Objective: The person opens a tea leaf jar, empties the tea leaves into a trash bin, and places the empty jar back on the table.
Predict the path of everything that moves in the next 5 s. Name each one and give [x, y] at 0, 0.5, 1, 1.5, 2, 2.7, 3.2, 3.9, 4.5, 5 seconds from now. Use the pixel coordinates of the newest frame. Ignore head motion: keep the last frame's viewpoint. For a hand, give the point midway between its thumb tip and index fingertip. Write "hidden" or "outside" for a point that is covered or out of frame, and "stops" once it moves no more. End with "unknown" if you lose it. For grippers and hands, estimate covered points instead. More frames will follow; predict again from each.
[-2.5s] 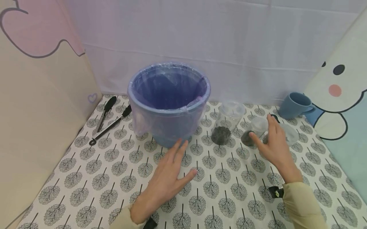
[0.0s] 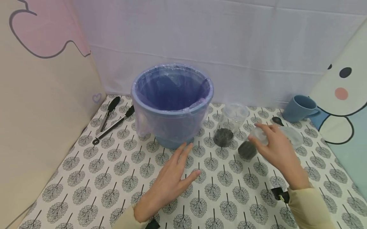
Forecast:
small clear jar of tea leaves: [251, 146] [244, 150] [231, 153] [219, 156] [211, 159] [207, 158] [205, 158] [204, 157] [203, 155] [202, 155]
small translucent jar lid: [260, 134] [254, 137] [241, 140] [227, 144] [218, 145] [214, 146] [213, 146] [212, 147] [211, 143] [210, 144]
left hand: [195, 156] [197, 155] [202, 152] [210, 153] [215, 154] [213, 153] [212, 154] [212, 157] [210, 152] [211, 154]
right hand: [251, 130] [245, 134] [231, 136] [217, 140] [208, 142] [203, 142] [203, 143] [200, 147] [204, 143] [201, 143]

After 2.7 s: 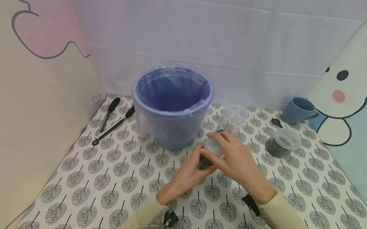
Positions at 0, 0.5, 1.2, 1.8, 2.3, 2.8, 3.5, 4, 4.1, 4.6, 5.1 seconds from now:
small clear jar of tea leaves: [207, 159] [205, 159] [204, 158] [203, 156] stops
right hand: [204, 143] [203, 143] [200, 148] [204, 144] [202, 144] [203, 143] [202, 140] [200, 143] [199, 140] [203, 141] [200, 136]

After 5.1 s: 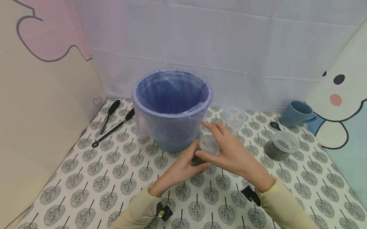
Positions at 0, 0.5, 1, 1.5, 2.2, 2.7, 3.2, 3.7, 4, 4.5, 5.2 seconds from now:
small clear jar of tea leaves: [201, 156] [201, 155] [201, 153] [198, 153] [184, 158] [171, 153] [156, 148] [139, 139] [138, 137] [136, 138] [134, 135]
small translucent jar lid: [209, 144] [211, 141] [212, 139] [232, 136] [239, 162] [243, 167] stops
left hand: [208, 154] [208, 152] [208, 154] [201, 154] [189, 160] [175, 156] [160, 146] [144, 138] [141, 136] [140, 137] [138, 134]
right hand: [198, 138] [200, 142] [205, 140] [226, 135] [237, 164] [243, 171] [241, 173] [234, 157] [231, 151] [228, 149] [225, 141]

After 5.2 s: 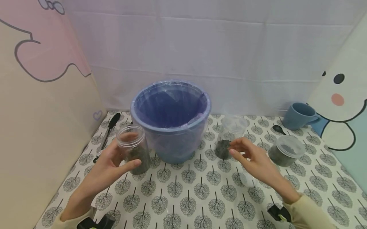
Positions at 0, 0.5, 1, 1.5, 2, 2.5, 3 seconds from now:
small clear jar of tea leaves: [134, 149] [136, 151] [133, 151] [130, 147] [124, 139] [116, 129] [115, 115]
left hand: [138, 149] [140, 149] [137, 149] [134, 145] [128, 136] [120, 127] [120, 113]
right hand: [228, 149] [230, 149] [226, 146] [223, 140] [215, 123] [209, 106] [204, 102]

